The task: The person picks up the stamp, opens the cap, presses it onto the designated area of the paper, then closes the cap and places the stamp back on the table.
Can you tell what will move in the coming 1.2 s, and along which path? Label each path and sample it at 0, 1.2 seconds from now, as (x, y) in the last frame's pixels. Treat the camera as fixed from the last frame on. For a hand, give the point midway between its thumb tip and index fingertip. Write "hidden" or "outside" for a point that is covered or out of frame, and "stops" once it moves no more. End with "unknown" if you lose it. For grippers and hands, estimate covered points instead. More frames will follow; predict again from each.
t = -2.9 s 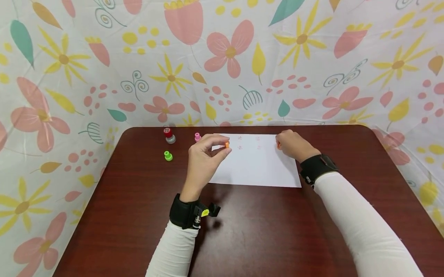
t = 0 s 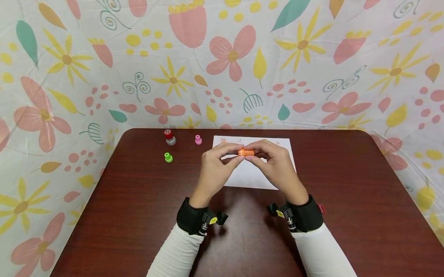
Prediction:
orange stamp: (248, 153) (202, 148)
orange stamp cap: (240, 153) (204, 148)
left hand: (251, 151) (212, 150)
right hand: (253, 153) (266, 163)

